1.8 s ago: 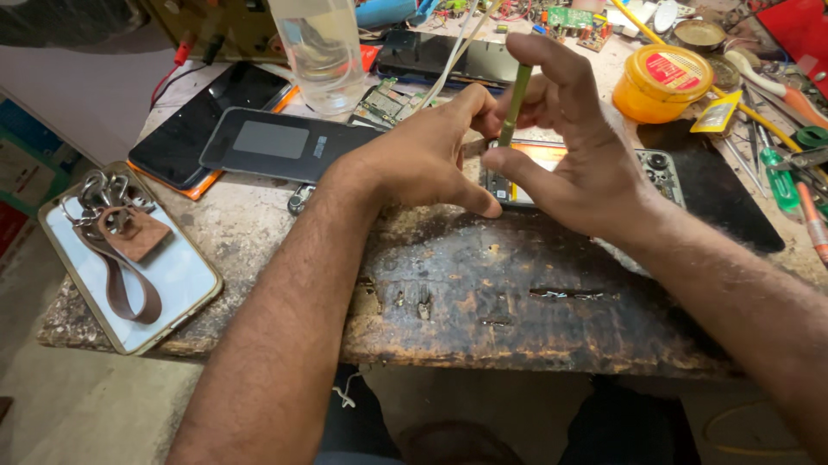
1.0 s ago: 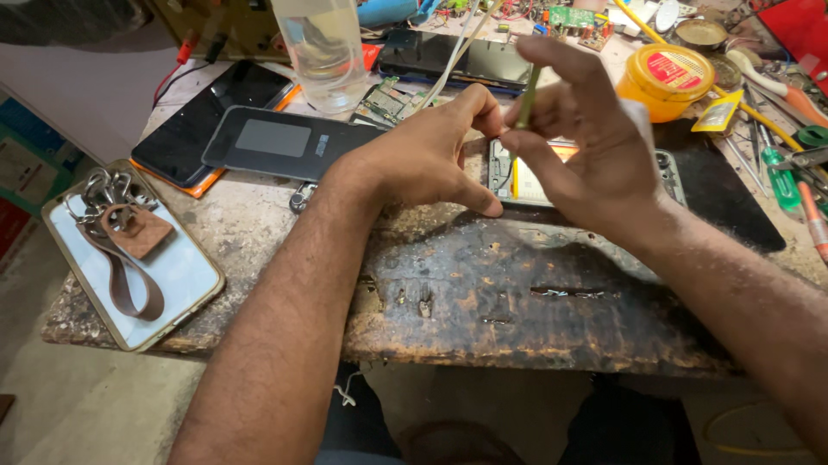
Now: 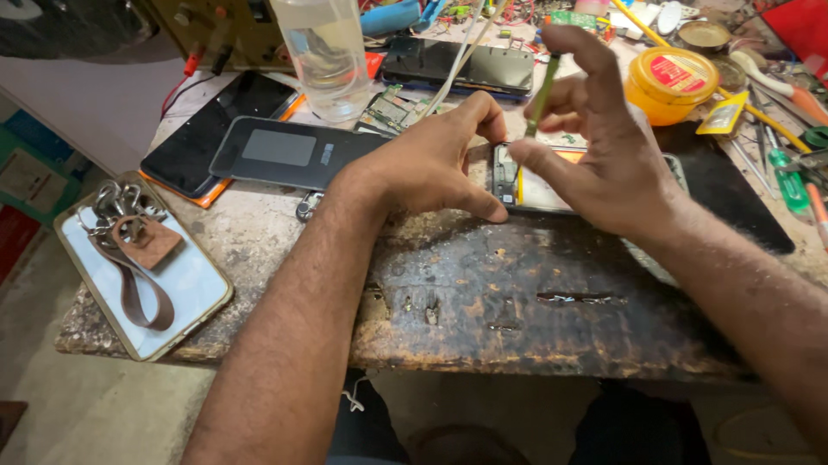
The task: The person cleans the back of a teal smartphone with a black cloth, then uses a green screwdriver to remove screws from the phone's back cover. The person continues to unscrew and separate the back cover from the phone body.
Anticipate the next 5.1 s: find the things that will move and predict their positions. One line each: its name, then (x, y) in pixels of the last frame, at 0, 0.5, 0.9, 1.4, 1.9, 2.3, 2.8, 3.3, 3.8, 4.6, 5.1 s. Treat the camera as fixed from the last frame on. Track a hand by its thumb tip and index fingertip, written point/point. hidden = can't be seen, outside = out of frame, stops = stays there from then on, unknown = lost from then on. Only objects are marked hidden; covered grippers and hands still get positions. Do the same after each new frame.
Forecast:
green screwdriver: (541, 101) (541, 101) (546, 100) (552, 112) (541, 125) (522, 141) (534, 141) (522, 137) (522, 131) (532, 123) (522, 131)
left hand: (497, 220)/(496, 139) (503, 221)/(500, 140) (498, 223)/(490, 145) (495, 222)/(490, 147) (495, 221)/(489, 144) (495, 221)/(488, 144) (493, 224)/(491, 151) (494, 220)/(487, 145) (498, 217)/(494, 140) (498, 216)/(496, 139) (497, 217)/(512, 166)
right hand: (524, 143)/(552, 42) (527, 144)/(556, 41) (520, 140)/(551, 43) (535, 140)/(563, 41) (521, 165)/(545, 72) (511, 175)/(522, 90) (531, 149)/(526, 89) (505, 175)/(506, 84) (507, 169)/(519, 73) (509, 167)/(537, 68) (527, 151)/(540, 69)

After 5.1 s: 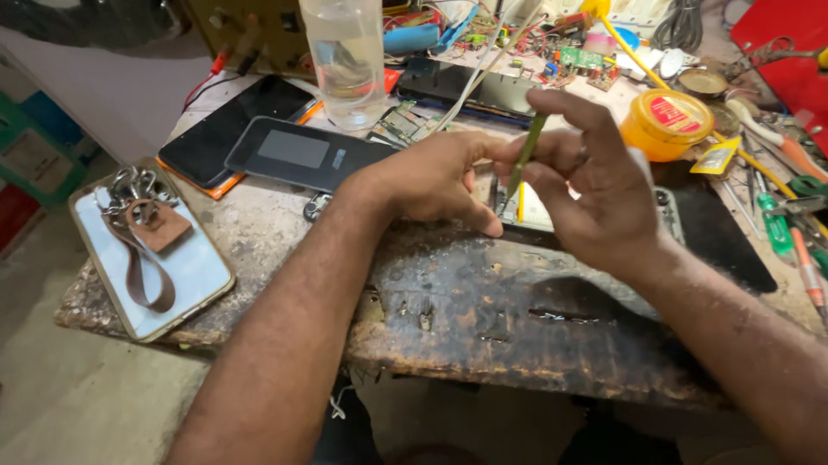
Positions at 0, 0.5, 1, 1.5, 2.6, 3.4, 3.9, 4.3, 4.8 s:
green screwdriver: (525, 155) (533, 150) (529, 150) (509, 156) (563, 111) (630, 258) (634, 283) (645, 273) (656, 257)
teal smartphone with exposed battery: (572, 209) (574, 202) (569, 200) (564, 207) (567, 210) (571, 297) (555, 282) (580, 273) (595, 255)
left hand: (495, 236)/(513, 188) (502, 236)/(505, 207) (498, 231)/(495, 203) (485, 220)/(487, 208) (492, 238)/(498, 159) (497, 194)/(498, 166) (523, 207)/(510, 190) (498, 331)/(551, 192) (523, 249)/(557, 154)
right hand: (529, 174)/(547, 99) (512, 182)/(538, 98) (509, 181)/(542, 92) (495, 190)/(515, 112) (550, 150)/(584, 61) (603, 283)/(582, 244) (599, 299)/(607, 264) (589, 322)/(631, 259) (614, 308)/(623, 230)

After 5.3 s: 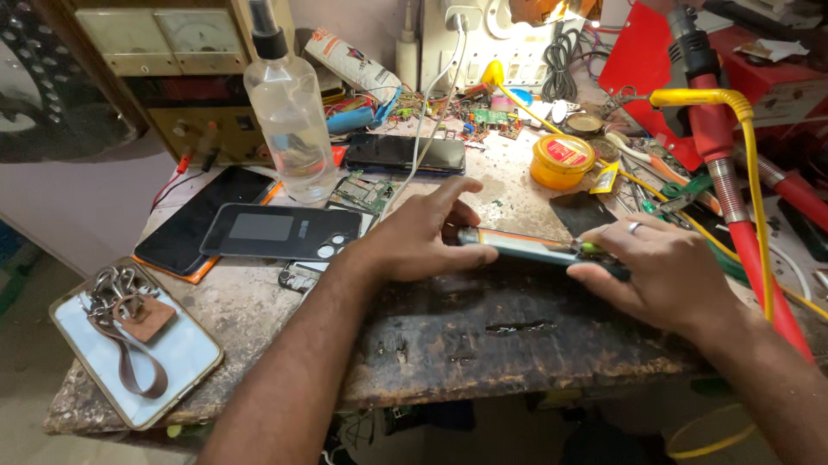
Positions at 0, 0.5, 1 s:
green screwdriver: (590, 248) (615, 194) (612, 182)
teal smartphone with exposed battery: (543, 251) (552, 221) (545, 209)
left hand: (487, 261)/(474, 190) (472, 196)/(471, 188) (439, 184)/(449, 174)
right hand: (571, 273)/(587, 239) (581, 231)/(587, 216) (583, 194)/(582, 190)

